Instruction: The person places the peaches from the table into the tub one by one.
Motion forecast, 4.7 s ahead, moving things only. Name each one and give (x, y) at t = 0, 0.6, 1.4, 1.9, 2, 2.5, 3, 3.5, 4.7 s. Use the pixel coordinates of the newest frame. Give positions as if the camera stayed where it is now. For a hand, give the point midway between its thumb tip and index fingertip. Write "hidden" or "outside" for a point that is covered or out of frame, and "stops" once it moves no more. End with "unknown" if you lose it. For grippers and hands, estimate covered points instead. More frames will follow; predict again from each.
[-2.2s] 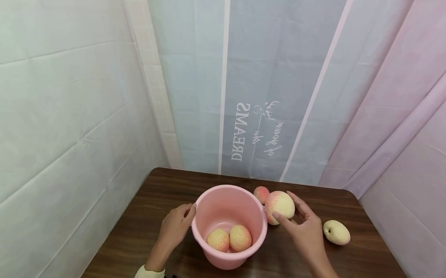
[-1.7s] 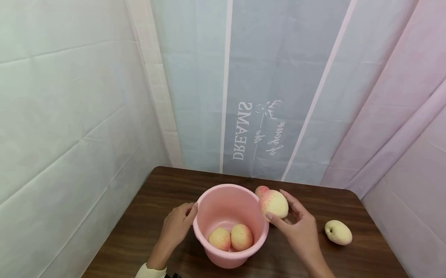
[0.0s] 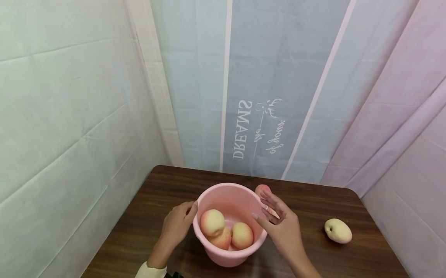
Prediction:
pale yellow peach with pink blush: (213, 222) (225, 218) stops
right hand: (262, 204) (270, 201) (278, 197) (282, 195) (283, 195) (284, 195) (286, 196) (285, 199) (281, 207)

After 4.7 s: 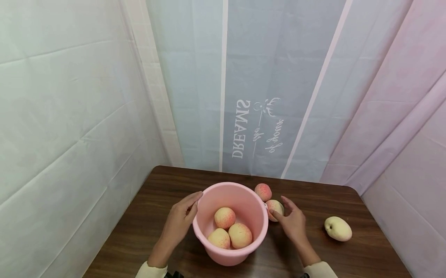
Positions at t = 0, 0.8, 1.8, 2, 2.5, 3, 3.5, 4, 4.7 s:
yellow and pink speckled peach: (275, 210) (274, 210) (274, 210) (274, 210) (275, 210) (278, 207) (278, 204) (280, 201) (283, 195)
right hand: (281, 206) (278, 208) (278, 209) (279, 209) (280, 210) (283, 206) (283, 202) (286, 200) (289, 194)

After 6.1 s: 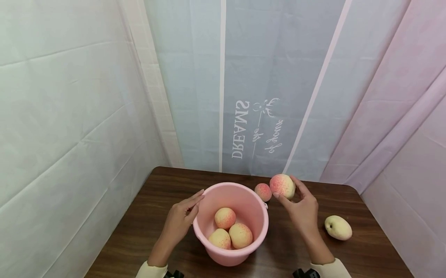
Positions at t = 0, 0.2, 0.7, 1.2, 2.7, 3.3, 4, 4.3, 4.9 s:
yellow and pink speckled peach: (282, 187) (282, 186) (279, 188) (276, 190) (258, 196) (254, 198) (246, 200) (241, 203) (237, 207)
right hand: (288, 185) (288, 185) (284, 187) (282, 189) (263, 196) (258, 199) (249, 201) (245, 204) (241, 208)

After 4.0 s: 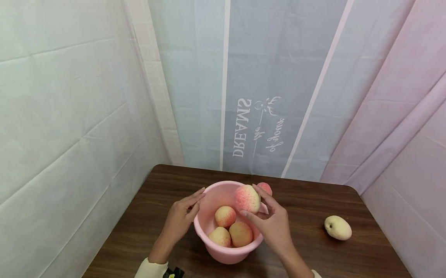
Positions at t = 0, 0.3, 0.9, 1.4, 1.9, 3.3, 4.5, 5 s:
yellow and pink speckled peach: (247, 199) (242, 202) (238, 206) (229, 210) (228, 222) stops
right hand: (251, 200) (246, 203) (242, 207) (243, 207) (250, 202) (277, 183) stops

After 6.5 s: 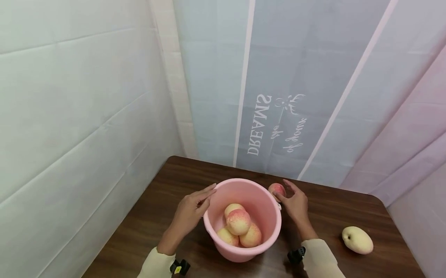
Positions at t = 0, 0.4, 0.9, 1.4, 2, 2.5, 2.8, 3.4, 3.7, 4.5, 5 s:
mostly pink peach: (277, 192) (277, 192) (276, 192) (277, 192) (277, 192) (277, 192) (278, 192) (283, 189) (286, 188) (289, 178) (284, 179)
right hand: (283, 188) (284, 188) (284, 189) (284, 191) (283, 191) (283, 191) (283, 191) (290, 189) (292, 187) (295, 177) (290, 177)

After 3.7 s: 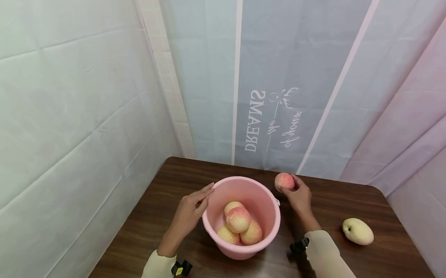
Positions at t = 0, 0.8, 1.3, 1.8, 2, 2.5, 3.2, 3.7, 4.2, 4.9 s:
mostly pink peach: (284, 183) (287, 173) (281, 174) (270, 178) (267, 180) (259, 184) (256, 186) (255, 188) (255, 189) (254, 191)
right hand: (291, 182) (293, 172) (287, 173) (276, 177) (272, 178) (264, 183) (261, 186) (260, 188) (260, 190) (258, 191)

